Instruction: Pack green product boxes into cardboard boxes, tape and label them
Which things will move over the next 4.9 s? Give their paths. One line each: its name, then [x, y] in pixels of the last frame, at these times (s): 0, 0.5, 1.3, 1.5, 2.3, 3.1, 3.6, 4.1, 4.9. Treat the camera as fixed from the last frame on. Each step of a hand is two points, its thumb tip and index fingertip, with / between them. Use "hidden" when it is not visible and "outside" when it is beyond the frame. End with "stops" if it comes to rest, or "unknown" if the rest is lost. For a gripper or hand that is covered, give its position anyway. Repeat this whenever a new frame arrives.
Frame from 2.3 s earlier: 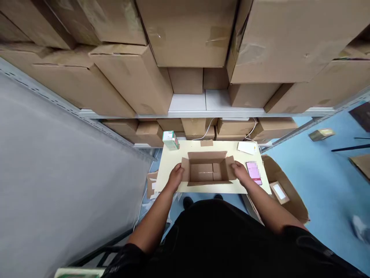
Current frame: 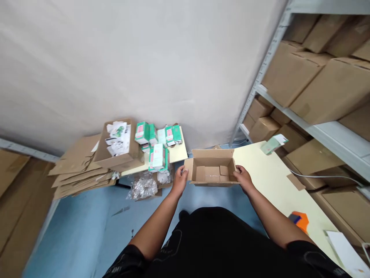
brown cardboard shipping box: [213, 168] [191, 161] [159, 151] [158, 148] [151, 145] [142, 142] [139, 137] [149, 136] [238, 168]
crumpled printed packing paper: hidden hidden hidden hidden [108, 132] [144, 147] [141, 142] [150, 139] [234, 172]
left hand: [186, 169]/[186, 166] [126, 171]/[131, 173] [116, 151]/[115, 150] [121, 151]/[119, 148] [102, 137]/[101, 132] [104, 133]/[109, 126] [93, 142]/[116, 140] [121, 137]/[131, 136] [217, 158]/[220, 154]

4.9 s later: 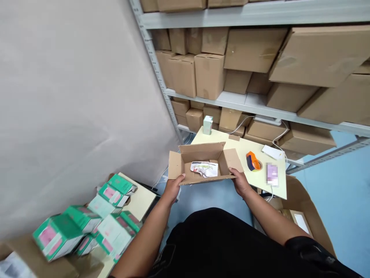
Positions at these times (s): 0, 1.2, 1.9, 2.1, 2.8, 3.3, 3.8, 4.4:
brown cardboard shipping box: [204, 164] [227, 144] [226, 147] stops
green and white product box: [208, 125] [208, 125] [208, 125] [207, 124] [206, 122] [200, 112] [220, 123] [231, 128]
crumpled printed packing paper: [204, 169] [225, 151] stops
left hand: [185, 173]/[183, 167] [212, 136]/[211, 135] [205, 127]/[203, 121] [205, 127]/[204, 122] [205, 126]/[206, 121] [201, 113]/[200, 110] [218, 121]/[218, 121] [220, 119]/[221, 121]
right hand: [230, 167]/[229, 161] [244, 147]/[244, 148] [233, 120]/[232, 122] [219, 114]/[218, 115] [213, 119]/[212, 119] [224, 112]/[223, 112] [232, 124]/[233, 121] [243, 127]/[241, 127]

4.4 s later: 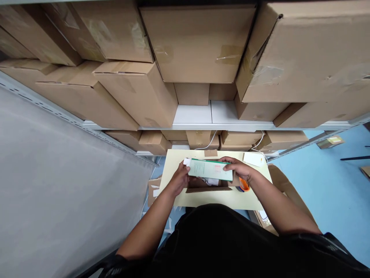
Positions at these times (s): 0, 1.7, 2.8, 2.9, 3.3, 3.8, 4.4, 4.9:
brown cardboard shipping box: [209, 181] [207, 175] [196, 195] [191, 205] [164, 269] outside outside outside
green and white product box: [209, 169] [204, 179] [193, 200] [188, 211] outside outside outside outside
left hand: [190, 166]/[193, 160] [185, 184]/[180, 176] [179, 225]/[170, 220] [174, 245]/[164, 240] outside outside outside outside
right hand: [224, 169]/[220, 163] [227, 186]/[231, 188] [215, 190]/[218, 192] [208, 197]/[213, 198] [183, 253]/[188, 252] outside outside outside

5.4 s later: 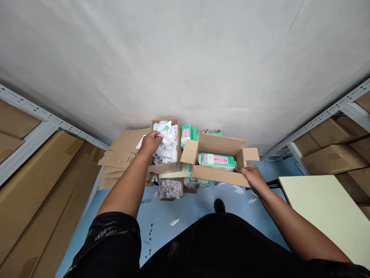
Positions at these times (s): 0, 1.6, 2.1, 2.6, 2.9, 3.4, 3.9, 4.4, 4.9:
brown cardboard shipping box: [220, 160] [238, 179] [317, 214] outside outside outside outside outside outside
green and white product box: [217, 161] [246, 194] outside outside outside outside outside outside hidden
small wad of white packing paper: [162, 139] [233, 176] [333, 212] outside outside outside outside outside hidden
left hand: [162, 137]/[161, 136] [215, 182]/[214, 181] [297, 203]/[291, 203] outside/[357, 227] [366, 218]/[351, 217] [369, 207]/[363, 205] outside outside [363, 217]/outside
right hand: [239, 171]/[239, 175] [269, 199]/[270, 201] outside/[369, 251] outside outside outside outside outside outside

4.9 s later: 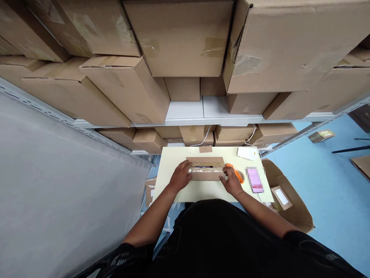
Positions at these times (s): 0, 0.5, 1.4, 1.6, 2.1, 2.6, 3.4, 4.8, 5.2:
orange and blue tape dispenser: [235, 174] [235, 174] [233, 173] [232, 170] [225, 160] [208, 162] [206, 165] [213, 165] [212, 165]
left hand: [190, 173]/[192, 161] [190, 174]/[192, 165] [190, 174]/[191, 165] [190, 174]/[191, 165] [190, 174]/[192, 165] [189, 166]/[190, 163] [193, 162]/[191, 165] [175, 167]/[174, 169] [186, 168]/[187, 169]
right hand: [221, 176]/[222, 170] [221, 176]/[220, 168] [229, 179]/[231, 178] [232, 177]/[234, 179] [229, 161]/[228, 165] [209, 161]/[212, 165] [207, 164]/[212, 166] [214, 166]/[221, 168] [213, 166]/[220, 168]

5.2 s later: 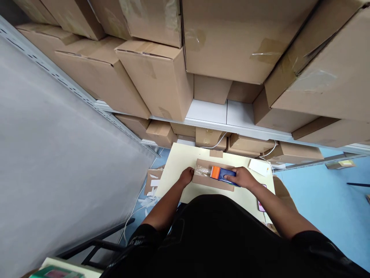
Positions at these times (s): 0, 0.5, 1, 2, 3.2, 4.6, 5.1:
orange and blue tape dispenser: [223, 175] [223, 174] [223, 175] [254, 181] [243, 179] [245, 184] [245, 184]
left hand: [194, 170]/[194, 171] [200, 180]/[201, 160] [206, 186]/[205, 161] [206, 184]/[205, 160] [206, 184]/[205, 160] [186, 169]/[193, 170] [190, 174]/[194, 172]
right hand: [225, 177]/[231, 179] [224, 177]/[231, 179] [224, 177]/[231, 179] [255, 182]/[262, 183] [239, 179]/[248, 180] [241, 185]/[233, 182] [239, 185]/[229, 186]

